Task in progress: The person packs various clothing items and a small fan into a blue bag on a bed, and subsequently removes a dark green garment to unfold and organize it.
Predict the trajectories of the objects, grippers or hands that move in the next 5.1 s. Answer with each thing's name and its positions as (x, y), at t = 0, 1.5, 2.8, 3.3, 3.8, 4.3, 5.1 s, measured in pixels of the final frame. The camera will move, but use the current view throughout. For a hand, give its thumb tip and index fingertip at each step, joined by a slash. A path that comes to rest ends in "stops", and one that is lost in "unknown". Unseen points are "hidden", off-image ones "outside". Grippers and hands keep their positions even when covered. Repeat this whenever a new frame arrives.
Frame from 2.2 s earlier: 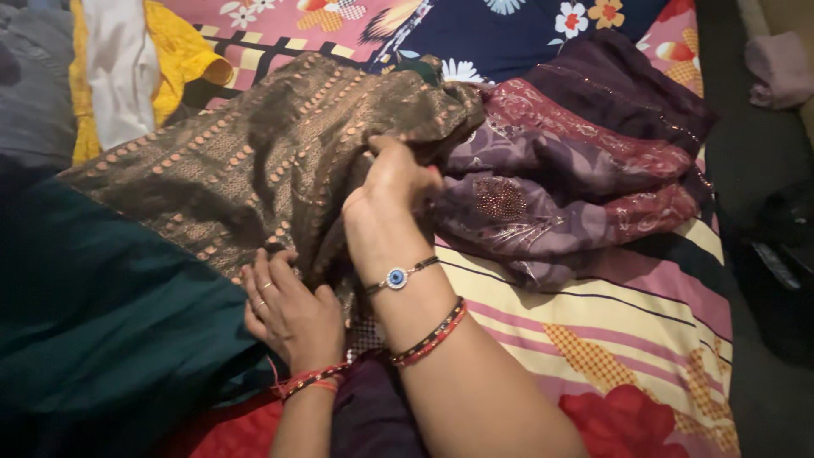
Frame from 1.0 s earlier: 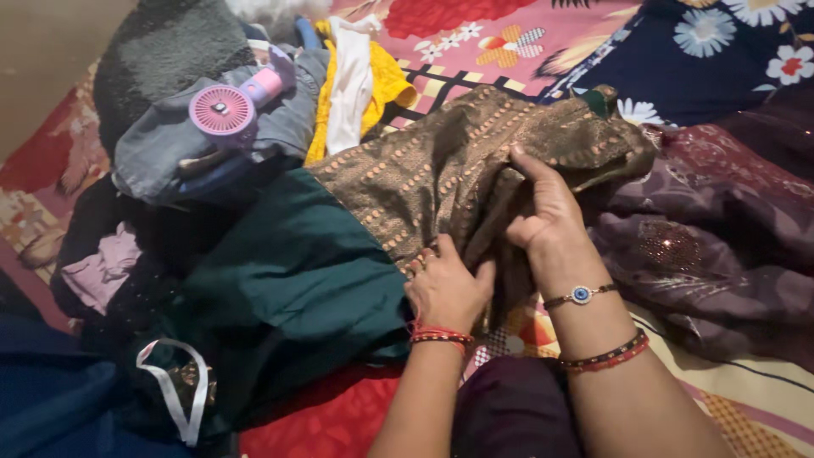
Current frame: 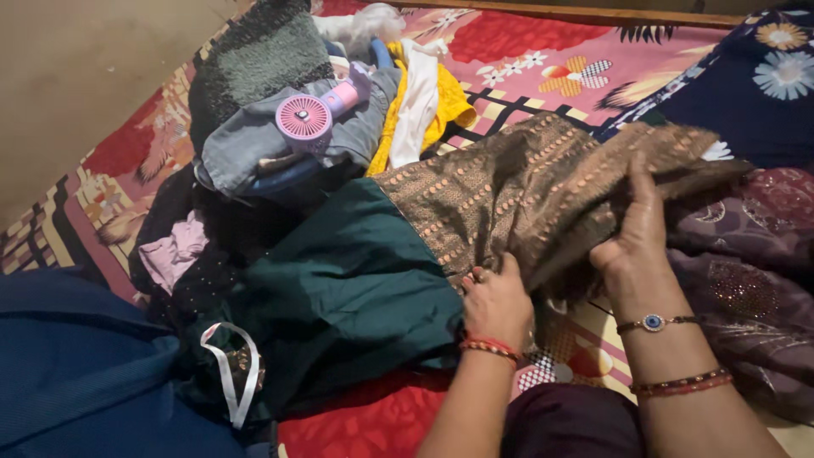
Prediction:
dark green garment with gold brocade: (426, 248) (415, 240) (397, 248) (385, 247) (384, 270) (361, 324) (371, 300)
left hand: (510, 285)/(502, 256) (502, 253)/(475, 218) (483, 256)/(470, 218) (486, 271)/(481, 239) (466, 294)/(449, 258) (445, 262)/(421, 232) (457, 308)/(424, 267)
right hand: (634, 154)/(605, 150) (595, 191)/(595, 191) (477, 239)/(471, 192) (483, 290)/(438, 252) (444, 333)/(428, 277) (448, 379)/(442, 334) (500, 217)/(517, 166)

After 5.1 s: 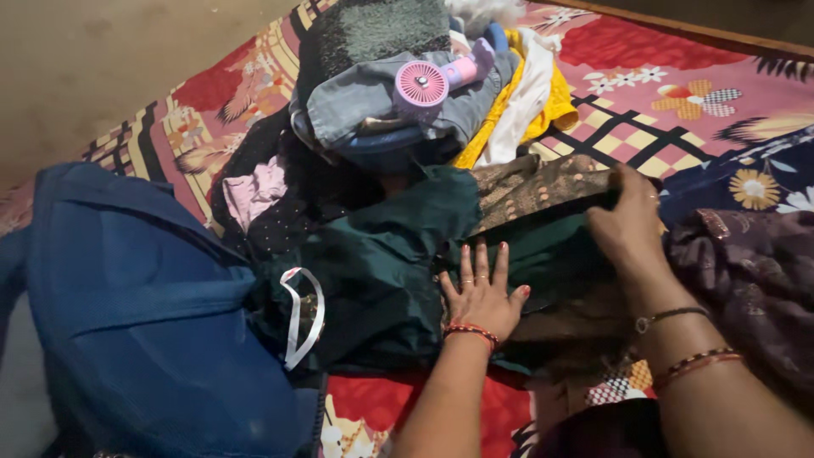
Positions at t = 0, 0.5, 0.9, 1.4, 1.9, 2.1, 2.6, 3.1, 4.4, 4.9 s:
dark green garment with gold brocade: (439, 261) (438, 264) (438, 263) (438, 266) (441, 269) (446, 266) (451, 270) (441, 272) (469, 280) (474, 274)
left hand: (526, 289)/(501, 242) (527, 289)/(502, 243) (529, 291)/(500, 246) (525, 291)/(495, 250) (532, 297)/(501, 245) (533, 283)/(503, 246) (493, 192)/(504, 216) (471, 194)/(479, 195) (529, 172)/(534, 183) (547, 179)/(552, 189)
right hand: (595, 210)/(627, 164) (613, 160)/(613, 148) (482, 233)/(492, 233) (539, 243)/(557, 169) (535, 198)/(549, 183) (536, 242)/(528, 218) (575, 210)/(567, 181) (571, 224)/(554, 196) (646, 221)/(629, 195) (691, 153)/(674, 166)

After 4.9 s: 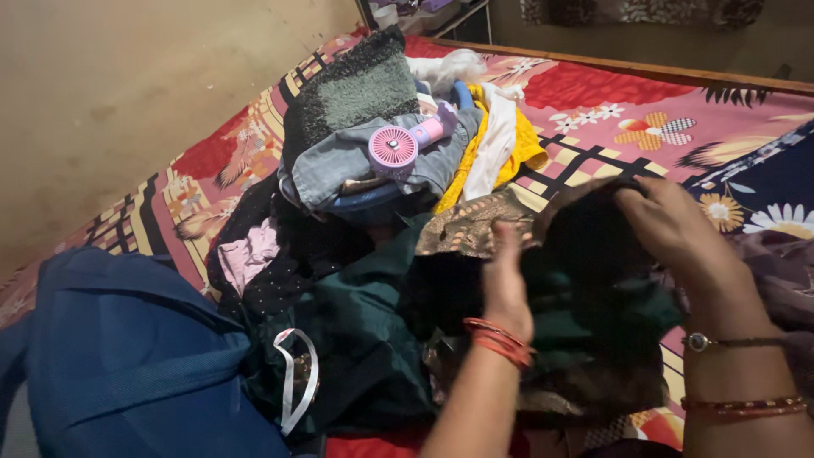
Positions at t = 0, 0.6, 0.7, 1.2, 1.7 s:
left hand: (502, 226)/(514, 232) (566, 271)/(535, 259) (563, 269)/(537, 256) (548, 283)/(507, 262) (496, 282)/(513, 269)
right hand: (622, 197)/(612, 208) (564, 244)/(597, 227) (561, 277)/(569, 243) (566, 221)/(548, 201) (518, 251)/(500, 211)

